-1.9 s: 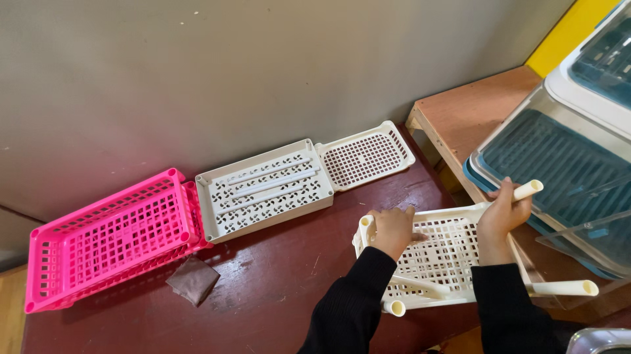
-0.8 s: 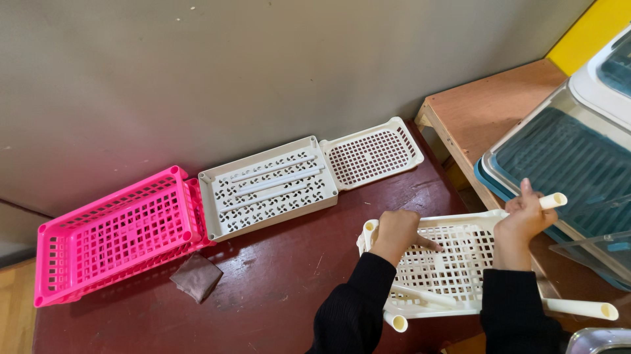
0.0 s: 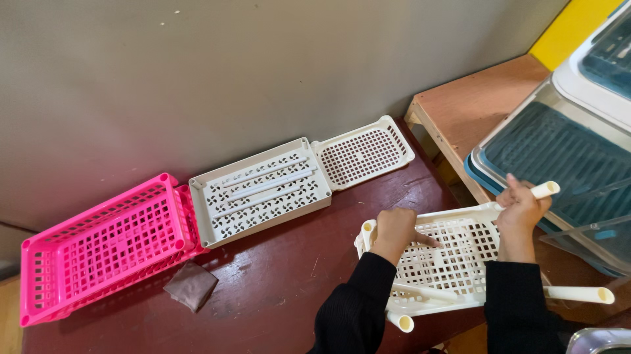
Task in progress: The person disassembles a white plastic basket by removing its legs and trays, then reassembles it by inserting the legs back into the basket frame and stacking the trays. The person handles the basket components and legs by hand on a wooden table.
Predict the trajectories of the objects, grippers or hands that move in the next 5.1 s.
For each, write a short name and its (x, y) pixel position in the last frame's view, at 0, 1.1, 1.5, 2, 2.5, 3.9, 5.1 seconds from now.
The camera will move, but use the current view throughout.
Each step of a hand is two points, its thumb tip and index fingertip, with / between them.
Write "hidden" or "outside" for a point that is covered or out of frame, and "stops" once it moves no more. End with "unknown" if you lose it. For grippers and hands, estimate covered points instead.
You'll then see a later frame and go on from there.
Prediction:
white two-tier plastic basket rack: (446, 261) (446, 264) (448, 262) (442, 259) (421, 261) (391, 266) (394, 264)
white plastic tube leg: (529, 196) (538, 201) (538, 200) (527, 194) (499, 197) (463, 196) (450, 200)
left hand: (437, 253)/(407, 229) (439, 254)/(408, 233) (437, 253)/(409, 230) (433, 252)/(405, 228) (408, 254)/(383, 230) (382, 261)/(354, 238) (379, 260)/(352, 237)
right hand: (515, 178)/(523, 191) (541, 180)/(534, 188) (522, 182)/(531, 209) (535, 171)/(522, 185) (497, 176)/(490, 188) (450, 181)/(455, 195) (440, 205)/(472, 182)

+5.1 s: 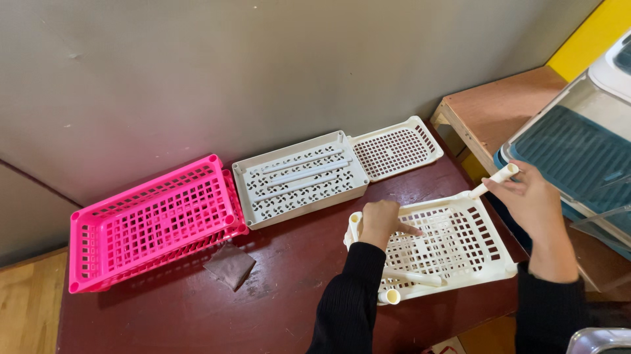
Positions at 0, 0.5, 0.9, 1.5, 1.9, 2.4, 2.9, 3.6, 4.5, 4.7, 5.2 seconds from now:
white two-tier plastic basket rack: (434, 246) (435, 245) (432, 244) (439, 247) (437, 248) (436, 246) (438, 243) (441, 246) (422, 218) (417, 220) (413, 218)
white plastic tube leg: (495, 180) (497, 180) (497, 177) (502, 181) (506, 177) (499, 168) (514, 137) (427, 144) (395, 151) stops
white plastic tube leg: (543, 262) (543, 262) (543, 262) (543, 262) (543, 262) (543, 262) (543, 262) (543, 262) (509, 193) stops
left hand: (419, 241)/(391, 221) (420, 241)/(391, 221) (421, 239)/(390, 219) (425, 240)/(392, 224) (425, 243)/(393, 227) (426, 241)/(393, 225) (428, 239)/(394, 224) (428, 240)/(396, 226) (410, 214)/(374, 209) (409, 214)/(374, 206) (407, 213)/(370, 204)
right hand: (487, 184)/(515, 165) (498, 186)/(492, 176) (478, 172)/(486, 190) (483, 169)/(480, 188) (480, 168)/(485, 189) (472, 165)/(481, 181) (494, 129)/(497, 146) (440, 132)/(425, 144) (498, 192)/(495, 197) (497, 188)/(500, 206) (494, 176)/(495, 198)

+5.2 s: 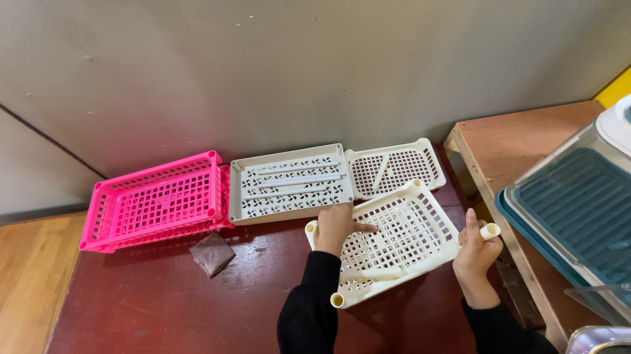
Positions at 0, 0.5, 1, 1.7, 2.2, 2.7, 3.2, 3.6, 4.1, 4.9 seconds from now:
white plastic tube leg: (480, 235) (478, 228) (483, 232) (485, 232) (485, 226) (484, 226) (522, 223) (479, 179) (456, 178) (392, 161)
left hand: (380, 234)/(348, 218) (405, 255)/(415, 224) (407, 260)/(418, 230) (409, 260)/(420, 229) (411, 259)/(421, 228) (411, 258)/(421, 227) (413, 257)/(422, 225) (415, 258)/(424, 225) (415, 248)/(421, 219) (400, 227)/(403, 210)
right hand: (474, 214)/(470, 238) (461, 215)/(470, 237) (473, 214)/(471, 234) (476, 215)/(476, 234) (470, 223)/(482, 239) (464, 228)/(478, 238) (531, 199)/(517, 221) (486, 168)/(481, 169) (457, 168)/(452, 175) (418, 195)/(415, 187)

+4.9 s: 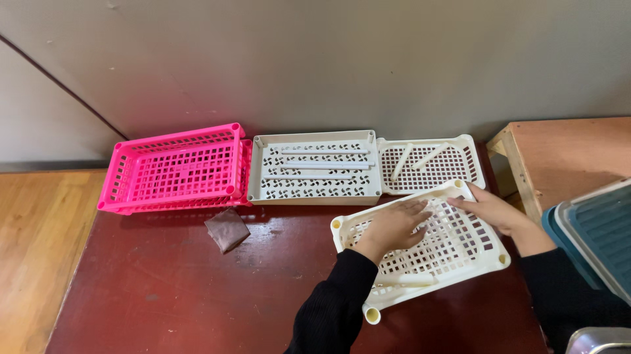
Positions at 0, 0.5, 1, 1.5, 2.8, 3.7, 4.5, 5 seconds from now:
white two-tier plastic basket rack: (419, 246) (451, 227) (446, 232) (444, 229) (437, 229) stops
white plastic tube leg: (372, 314) (388, 246) (386, 243) (381, 239) (376, 233) (376, 240) (377, 233) (374, 233)
left hand: (428, 229)/(433, 212) (373, 222)/(394, 236) (392, 223)/(384, 247) (394, 224)/(384, 247) (384, 218)/(381, 240) (394, 237)/(382, 252) (390, 225)/(381, 245) (392, 227)/(378, 247)
right hand: (451, 198)/(448, 190) (506, 200)/(499, 197) (429, 249)/(428, 207) (425, 245)/(422, 207) (420, 244)/(417, 208) stops

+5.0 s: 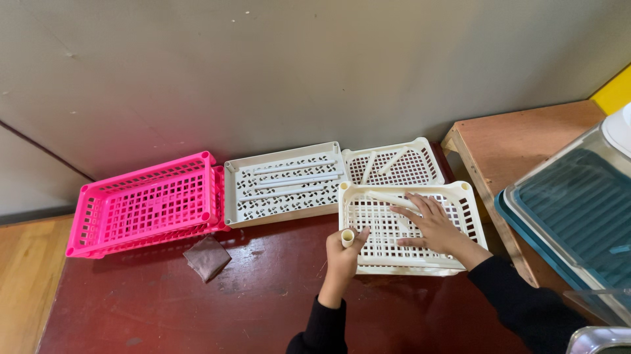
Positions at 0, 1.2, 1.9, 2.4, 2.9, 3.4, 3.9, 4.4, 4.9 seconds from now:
white two-tier plastic basket rack: (410, 227) (410, 226) (408, 227) (413, 227) (413, 228) (410, 225) (414, 226) (414, 224) (401, 241)
white plastic tube leg: (347, 239) (350, 242) (347, 244) (361, 223) (367, 252) stops
left hand: (367, 230)/(357, 251) (351, 224)/(356, 248) (347, 224)/(354, 246) (382, 216)/(367, 210) (383, 234)/(380, 205) (359, 269)/(346, 251) (361, 257)/(364, 254) (361, 256)/(360, 262) (339, 251)/(342, 248)
right hand: (399, 245)/(392, 210) (398, 246)/(391, 210) (398, 247)/(391, 211) (401, 247)/(393, 208) (400, 248)/(402, 199) (411, 226)/(405, 200) (407, 261)/(384, 242) (414, 253)/(388, 244) (417, 266)/(414, 227)

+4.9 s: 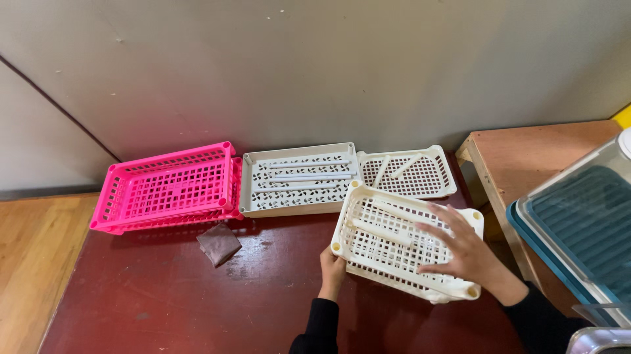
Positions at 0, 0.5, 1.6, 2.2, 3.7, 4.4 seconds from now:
white two-tier plastic basket rack: (408, 241) (389, 240) (394, 245) (396, 246) (386, 231) (361, 238)
white plastic tube leg: (380, 231) (380, 231) (357, 252) (422, 166) hidden hidden
white plastic tube leg: (402, 213) (402, 213) (367, 257) (438, 160) hidden hidden
left hand: (346, 248)/(349, 245) (329, 248)/(331, 247) (334, 252)/(332, 248) (334, 252)/(332, 249) (325, 231)/(328, 232) (306, 220)/(300, 222)
right hand: (423, 264)/(423, 225) (401, 249)/(406, 209) (379, 277)/(378, 260) (438, 179)/(444, 174) (466, 191)/(454, 217) (424, 260)/(428, 235)

